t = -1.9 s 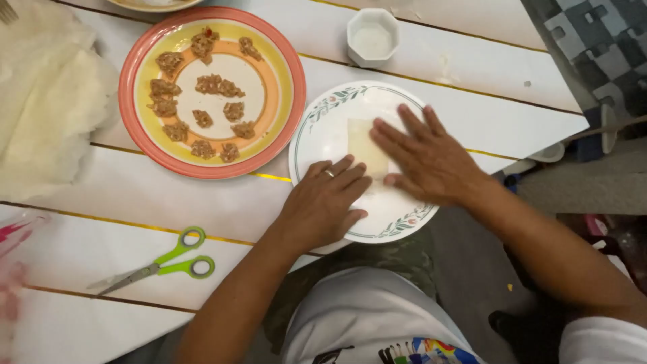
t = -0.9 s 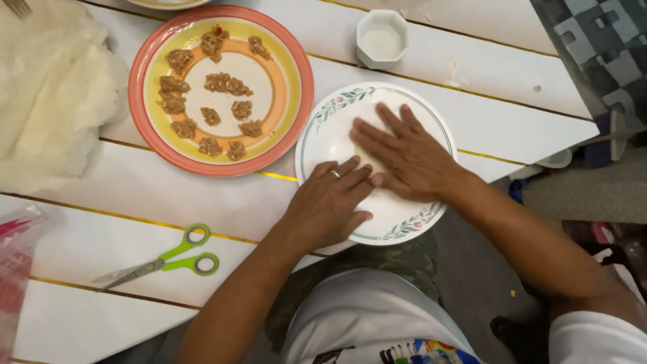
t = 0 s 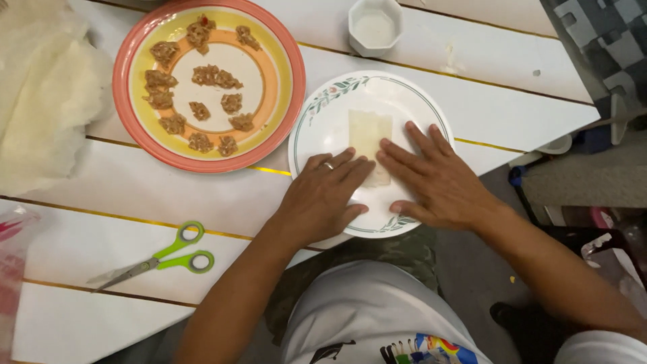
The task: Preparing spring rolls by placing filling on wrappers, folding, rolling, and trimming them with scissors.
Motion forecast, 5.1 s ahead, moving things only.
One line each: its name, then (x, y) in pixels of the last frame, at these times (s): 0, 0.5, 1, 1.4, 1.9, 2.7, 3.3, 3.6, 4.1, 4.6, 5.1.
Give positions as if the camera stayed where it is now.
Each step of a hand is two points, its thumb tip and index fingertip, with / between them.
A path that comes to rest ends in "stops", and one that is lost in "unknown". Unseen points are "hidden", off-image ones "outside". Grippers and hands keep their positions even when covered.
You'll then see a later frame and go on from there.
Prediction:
left hand: (365, 209)/(371, 169) (358, 204)/(369, 158) (354, 201)/(368, 156) (355, 196)/(367, 158) (354, 195)/(366, 160) (356, 196)/(368, 153) (352, 196)/(368, 153) (351, 198)/(364, 158) (352, 196)/(363, 154) (345, 190)/(367, 153) (340, 186)/(363, 157)
right hand: (390, 213)/(378, 157) (379, 187)/(371, 175) (377, 185)/(380, 165) (378, 190)/(377, 190) (464, 91)/(452, 87) (378, 189)/(375, 168) (386, 146)/(387, 121) (359, 69)/(370, 26) (397, 43)/(389, 40) (370, 189)/(376, 178) (360, 184)/(364, 185)

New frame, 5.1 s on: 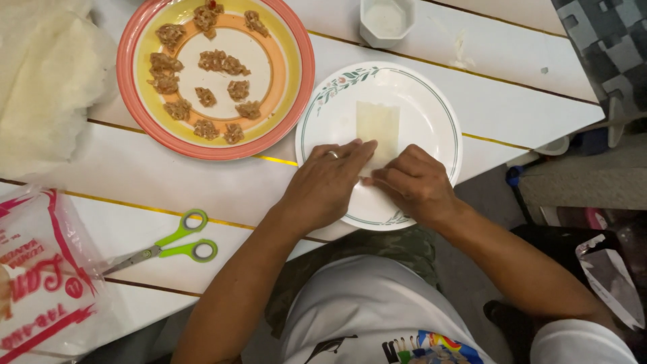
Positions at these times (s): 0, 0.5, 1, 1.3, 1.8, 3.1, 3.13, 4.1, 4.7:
pale spring roll wrapper with filling: (377, 140) (378, 140) (381, 141) (379, 140) (379, 146) (400, 120) (399, 120) (376, 134) (375, 134)
left hand: (348, 178)/(372, 149) (355, 183)/(378, 160) (362, 182)/(377, 168) (363, 180)/(374, 167) (362, 190)/(371, 177) (382, 160)/(388, 153) (382, 160)/(388, 153) (363, 162)/(366, 151) (357, 147)/(364, 149)
right hand: (368, 176)/(373, 177) (386, 183)/(385, 167) (389, 183)/(390, 160) (389, 177)/(387, 168) (385, 189)/(391, 182) (400, 160)/(402, 153) (400, 161)/(403, 154) (389, 167)/(388, 158) (389, 155)/(385, 151)

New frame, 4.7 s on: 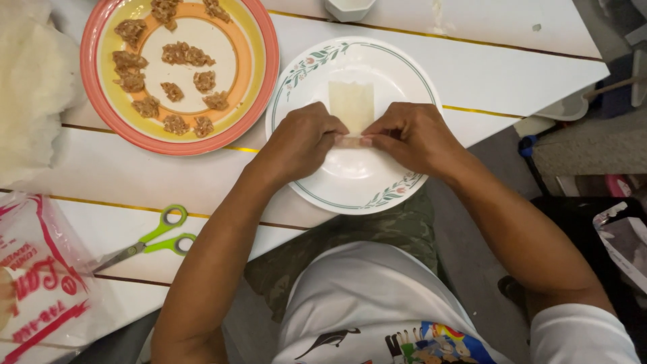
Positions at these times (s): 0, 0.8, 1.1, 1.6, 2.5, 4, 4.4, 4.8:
pale spring roll wrapper with filling: (352, 116) (352, 115) (351, 114) (352, 110) (351, 106) (354, 104) stops
left hand: (334, 132)/(343, 133) (332, 135)/(340, 130) (337, 141)/(338, 138) (340, 139)/(339, 137) (333, 125)/(343, 125) (342, 121)/(343, 120) (343, 120)/(345, 112) (343, 114)/(344, 115)
right hand: (369, 138)/(365, 133) (367, 145)/(363, 140) (365, 148)/(364, 139) (368, 141)/(363, 134) (370, 129)/(366, 120) (369, 133)/(368, 110) (369, 123)/(365, 119) (367, 126)/(364, 108)

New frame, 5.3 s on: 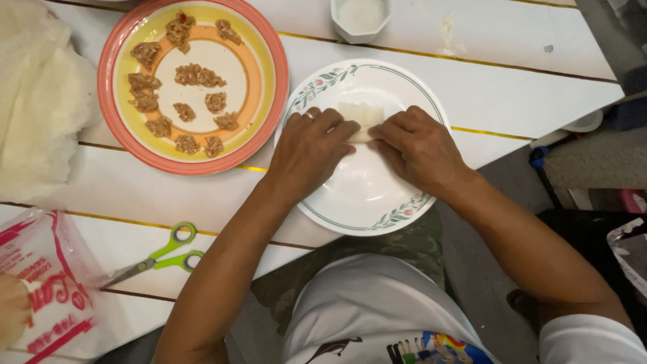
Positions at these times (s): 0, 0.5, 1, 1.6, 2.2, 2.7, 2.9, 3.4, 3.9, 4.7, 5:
pale spring roll wrapper with filling: (362, 122) (360, 121) (363, 120) (364, 120) (361, 122) (360, 119) (360, 116) (360, 111) (360, 125) (352, 145) (346, 148)
left hand: (350, 144)/(355, 129) (350, 132)/(349, 131) (350, 130)/(351, 126) (352, 130)/(352, 125) (351, 128)/(356, 116) (353, 122)/(354, 112) (354, 122)/(354, 108) (357, 117)/(351, 107) (352, 128)/(352, 125) (351, 155)/(353, 134) (347, 156)/(346, 133)
right hand: (376, 140)/(374, 137) (374, 137)/(373, 131) (377, 138)/(376, 118) (379, 130)/(376, 123) (371, 125)/(371, 119) (369, 122)/(368, 114) (369, 118)/(369, 112) (367, 117)/(369, 106) (359, 133)/(356, 117) (358, 163)/(357, 127) (352, 163)/(357, 113)

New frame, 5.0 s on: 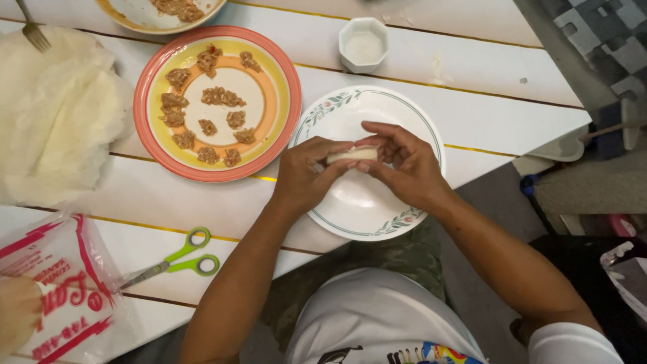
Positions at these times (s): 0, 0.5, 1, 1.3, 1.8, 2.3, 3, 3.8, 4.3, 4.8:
pale spring roll wrapper with filling: (354, 155) (350, 152) (341, 142) (337, 142) (334, 142) (329, 141) (329, 142) (334, 146) stops
left hand: (354, 162)/(353, 142) (348, 165)/(339, 131) (349, 154)/(341, 130) (344, 149)/(338, 130) (339, 150)/(337, 130) (336, 146)/(334, 124) (332, 146)/(331, 124) (337, 153)/(340, 130) (336, 152)/(341, 131) (344, 156)/(346, 134)
right hand: (359, 167)/(364, 125) (360, 157)/(360, 141) (351, 152)/(358, 127) (346, 152)/(353, 129) (345, 155)/(350, 139) (345, 149)/(349, 134) (375, 115)/(377, 104) (351, 66)/(364, 58) (370, 62)/(380, 60) (337, 115)/(331, 121)

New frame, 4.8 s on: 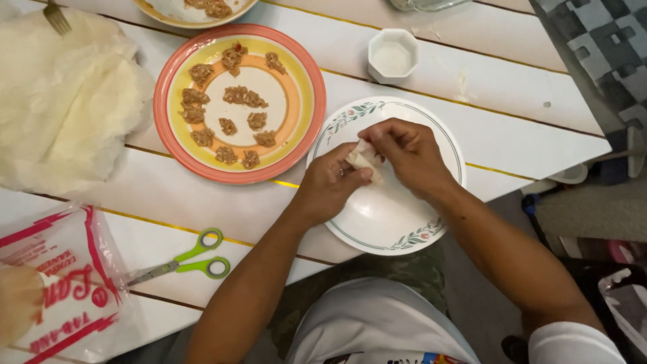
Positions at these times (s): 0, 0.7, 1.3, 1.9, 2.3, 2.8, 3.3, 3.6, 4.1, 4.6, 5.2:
pale spring roll wrapper with filling: (364, 161) (360, 159) (359, 158) (360, 156) (363, 159) (370, 167) (374, 174) (375, 168) (369, 161) (366, 162) (358, 152)
left hand: (372, 170)/(375, 148) (365, 166)/(368, 145) (363, 161)/(363, 137) (364, 161)/(362, 135) (368, 163)/(367, 144) (378, 178)/(374, 158) (384, 188)/(380, 168) (383, 186)/(375, 150) (378, 172)/(372, 156) (371, 174)/(367, 159) (365, 160)/(361, 144)
right hand: (369, 128)/(362, 134) (374, 158)/(367, 143) (385, 153)/(373, 146) (368, 181)/(380, 149) (363, 178)/(374, 157) (375, 179)/(383, 165) (382, 188)/(390, 172) (382, 184)/(392, 167) (376, 180)/(387, 162) (371, 183)/(385, 163) (379, 195)/(397, 178)

